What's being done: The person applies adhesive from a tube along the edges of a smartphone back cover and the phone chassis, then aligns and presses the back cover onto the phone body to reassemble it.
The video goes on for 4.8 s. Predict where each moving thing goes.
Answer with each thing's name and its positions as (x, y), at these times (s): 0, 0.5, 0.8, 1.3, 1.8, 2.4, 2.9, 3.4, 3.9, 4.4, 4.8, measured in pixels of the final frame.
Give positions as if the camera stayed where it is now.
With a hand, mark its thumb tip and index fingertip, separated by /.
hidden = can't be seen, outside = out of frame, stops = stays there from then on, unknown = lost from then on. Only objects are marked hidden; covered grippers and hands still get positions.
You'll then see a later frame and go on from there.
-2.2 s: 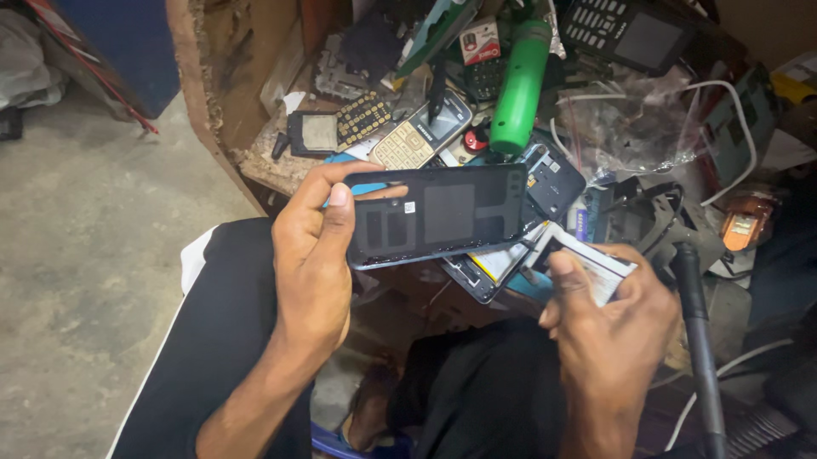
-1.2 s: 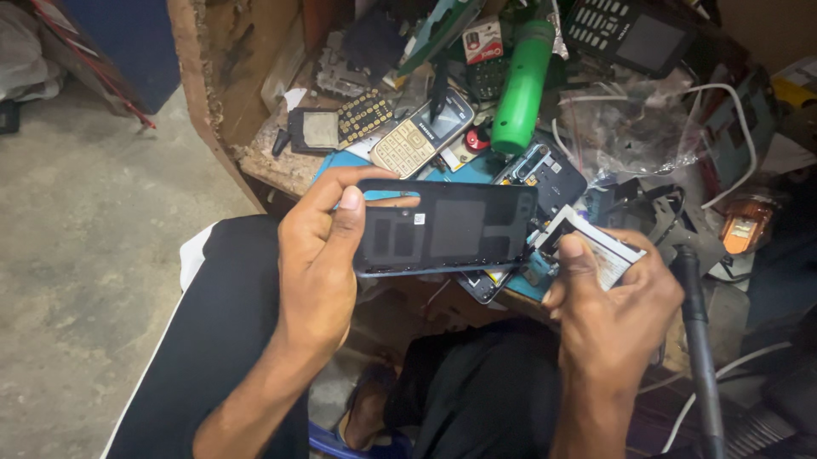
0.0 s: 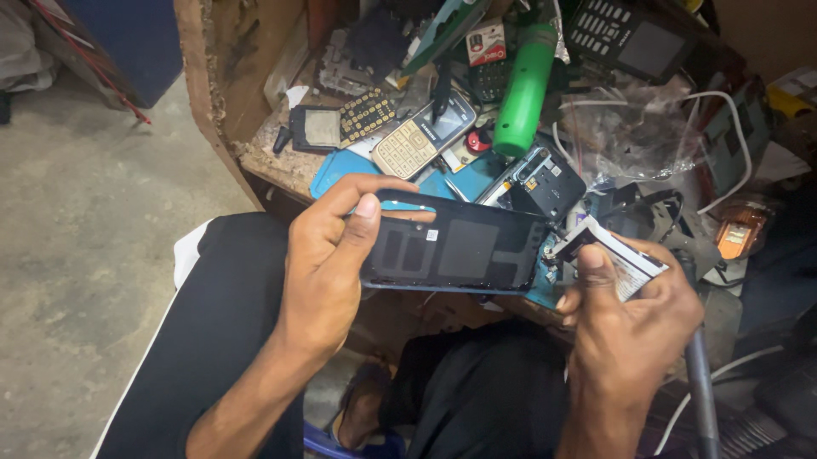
dark smartphone back cover: (454, 246) (459, 250) (456, 250) (456, 254) (442, 263) (422, 260) (461, 237) (468, 228) (467, 235) (467, 232) (467, 242)
black and white adhesive tube: (605, 255) (597, 258) (572, 253) (573, 255) (516, 253) (489, 256) (468, 278) (483, 266) (478, 276) (478, 270) (478, 281)
left hand: (371, 195)/(411, 194) (382, 201)/(421, 200) (382, 201)/(423, 198) (394, 213)/(433, 210) (404, 216)/(450, 208) (374, 205)/(443, 195) (361, 199)/(430, 189) (390, 218)/(434, 188) (394, 216)/(435, 187) (403, 219)/(441, 191) (403, 215)/(438, 191)
right hand: (580, 242)/(602, 242) (568, 244)/(590, 238) (543, 245)/(566, 236) (545, 237)/(567, 234) (484, 243)/(502, 225) (452, 252)/(468, 233) (436, 276)/(446, 260) (451, 263)/(462, 251) (449, 278)/(458, 263) (449, 272)/(459, 253) (447, 287)/(456, 265)

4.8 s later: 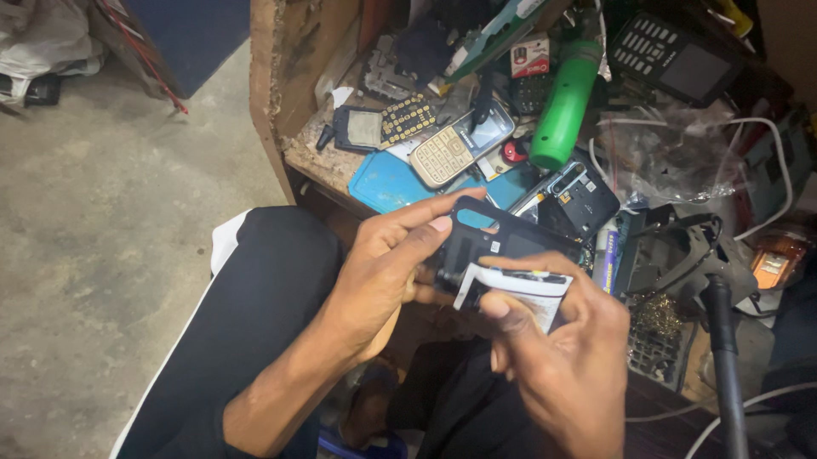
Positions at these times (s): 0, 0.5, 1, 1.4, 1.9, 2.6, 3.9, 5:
dark smartphone back cover: (506, 251) (499, 249) (469, 238) (458, 234) (459, 240) (437, 209) (456, 175) (502, 173)
black and white adhesive tube: (513, 291) (606, 279) (683, 289) (631, 285) (616, 283) (695, 291) (622, 303) (576, 319)
open smartphone body with exposed battery: (562, 217) (562, 217) (562, 217) (562, 217) (562, 217) (562, 217) (562, 217) (558, 241)
left hand: (445, 220)/(478, 198) (429, 213)/(464, 189) (371, 190)/(412, 165) (348, 183)/(390, 163) (353, 187)/(394, 164) (316, 170)/(357, 139) (368, 151)/(337, 102) (493, 262)/(477, 262)
right hand: (483, 293)/(491, 273) (605, 283)/(587, 271) (709, 294)/(670, 272) (619, 277)/(612, 274) (595, 267)/(606, 273) (714, 292)/(695, 274) (637, 304)/(600, 286) (601, 321)/(568, 294)

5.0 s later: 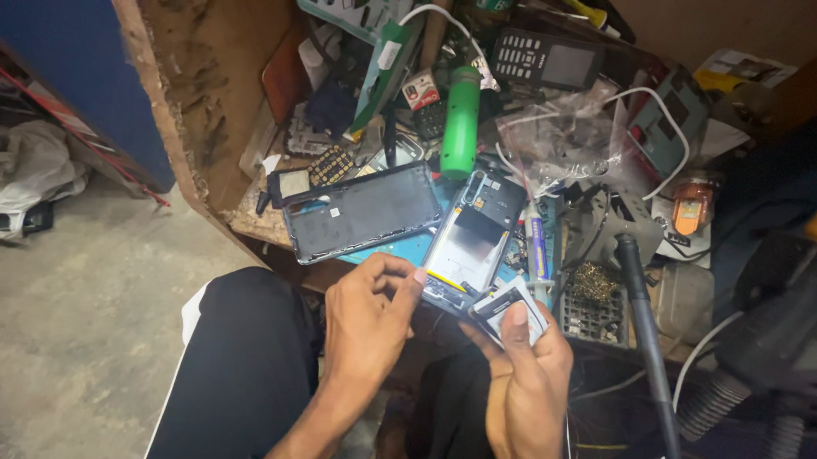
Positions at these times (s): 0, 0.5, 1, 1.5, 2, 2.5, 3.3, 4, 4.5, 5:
black and white adhesive tube: (506, 307) (505, 318) (488, 390) (514, 334) (517, 258) (528, 272) (519, 287) (520, 283) (517, 289) (515, 288)
open smartphone body with exposed battery: (472, 241) (487, 257) (438, 304) (360, 287) (389, 302) (390, 306) (387, 308) stops
left hand: (420, 274)/(411, 278) (441, 305)/(443, 267) (365, 253)/(441, 256) (304, 224)/(405, 220) (343, 243)/(438, 254) (347, 251)/(435, 255) (344, 249)/(424, 255) stops
right hand: (522, 304)/(497, 286) (523, 326)/(494, 294) (499, 418)/(464, 370) (539, 354)/(504, 306) (527, 269)/(512, 240) (504, 272)/(512, 254) (476, 294)/(493, 263) (484, 288)/(501, 257) (480, 303)/(495, 269) (482, 303)/(491, 269)

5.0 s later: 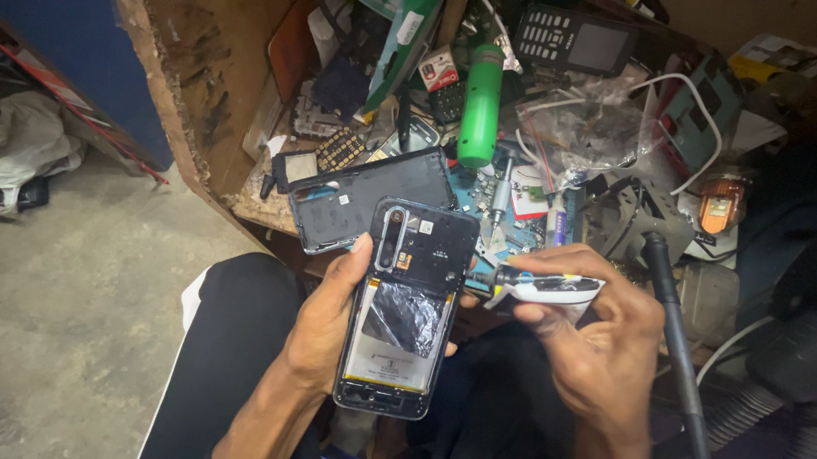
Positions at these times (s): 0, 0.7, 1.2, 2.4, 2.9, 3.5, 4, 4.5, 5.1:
black and white adhesive tube: (546, 287) (522, 300) (510, 309) (486, 340) (481, 342) (479, 346) (482, 332) (522, 298) (479, 339)
open smartphone body with exposed battery: (407, 309) (397, 300) (393, 293) (356, 272) (351, 267) (349, 265) (353, 266) (342, 263) (335, 231)
left hand: (361, 234)/(442, 250) (354, 230)/(429, 236) (342, 227)/(426, 230) (287, 212)/(381, 194) (279, 207)/(378, 192) (277, 206)/(378, 192) (281, 207)/(383, 195) (260, 209)/(348, 176) (232, 215)/(309, 170)
right hand: (510, 301)/(521, 265) (490, 320)/(500, 283) (484, 333)/(483, 298) (465, 365)/(465, 324) (465, 365)/(461, 326) (470, 367)/(458, 328) (474, 352)/(460, 315) (524, 309)/(504, 274) (502, 361)/(461, 320)

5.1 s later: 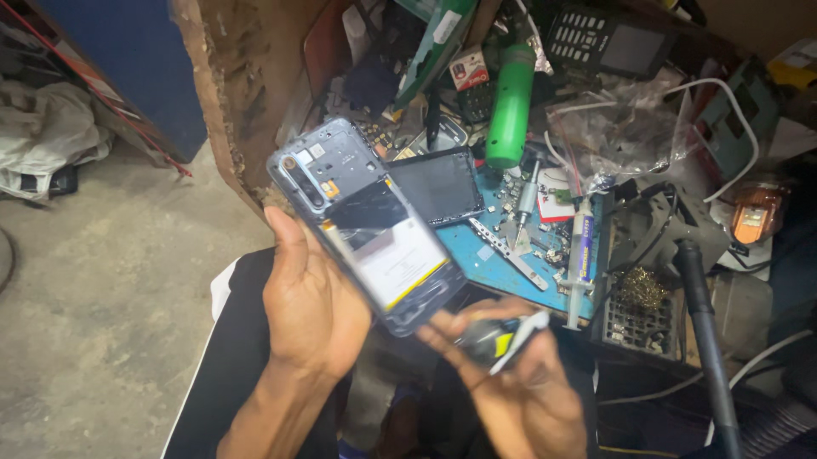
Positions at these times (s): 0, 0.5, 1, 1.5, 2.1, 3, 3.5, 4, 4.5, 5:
black and white adhesive tube: (506, 340) (631, 298) (648, 285) (630, 243) (628, 249) (614, 260) (605, 274) (603, 277) (600, 285) (597, 288)
open smartphone body with exposed battery: (366, 227) (477, 249) (472, 256) (453, 254) (450, 256) (437, 251) (426, 243) (423, 243) (419, 240) (416, 235)
left hand: (269, 207)/(343, 166) (341, 217)/(416, 205) (354, 227)/(420, 208) (337, 228)/(405, 207) (333, 227)/(398, 210) (316, 228)/(382, 205) (303, 223)/(368, 199) (301, 221)/(365, 196) (299, 224)/(361, 196) (288, 223)/(357, 191)
right hand: (529, 363)/(487, 320) (674, 310)/(629, 281) (683, 312)/(635, 276) (609, 227)/(622, 226) (602, 237)/(628, 227) (582, 252)/(604, 235) (570, 266)/(594, 244) (564, 272)/(588, 246) (565, 282)/(585, 258) (563, 286)/(581, 261)

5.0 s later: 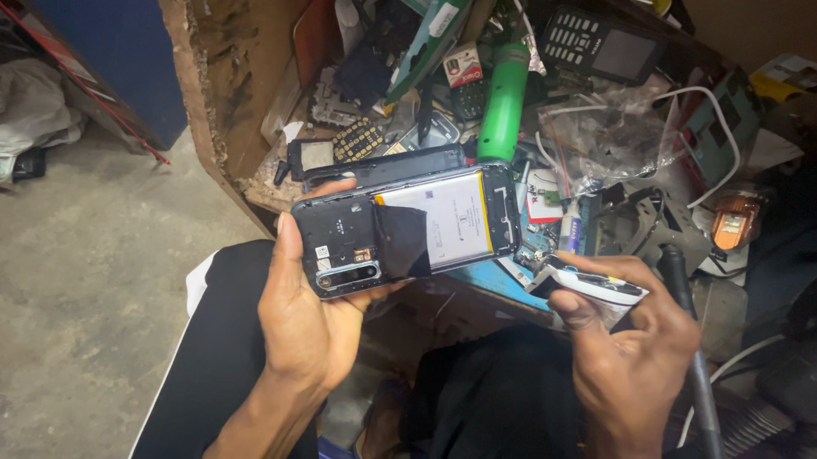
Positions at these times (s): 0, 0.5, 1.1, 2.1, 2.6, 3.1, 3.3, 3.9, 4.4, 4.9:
black and white adhesive tube: (587, 287) (575, 285) (567, 282) (503, 304) (492, 309) (510, 307) (535, 301) (568, 300) (567, 300) (528, 321)
open smartphone body with exposed battery: (407, 231) (409, 230) (412, 223) (421, 226) (428, 228) (431, 232) (438, 234) (466, 254) (466, 281) (369, 229)
left hand: (274, 216)/(346, 184) (277, 219)/(347, 186) (280, 214)/(350, 182) (294, 219)/(361, 184) (298, 223)/(369, 186) (298, 223)/(370, 187) (303, 225)/(380, 192) (421, 284)/(422, 223) (451, 325)/(438, 263) (395, 263)/(362, 195)
right hand: (554, 285)/(572, 259) (540, 283)/(560, 259) (534, 278)/(553, 257) (470, 305)/(487, 276) (458, 313)/(475, 283) (521, 323)/(501, 283) (566, 317)/(524, 273) (608, 316)/(562, 279) (611, 311)/(556, 276) (516, 332)/(511, 303)

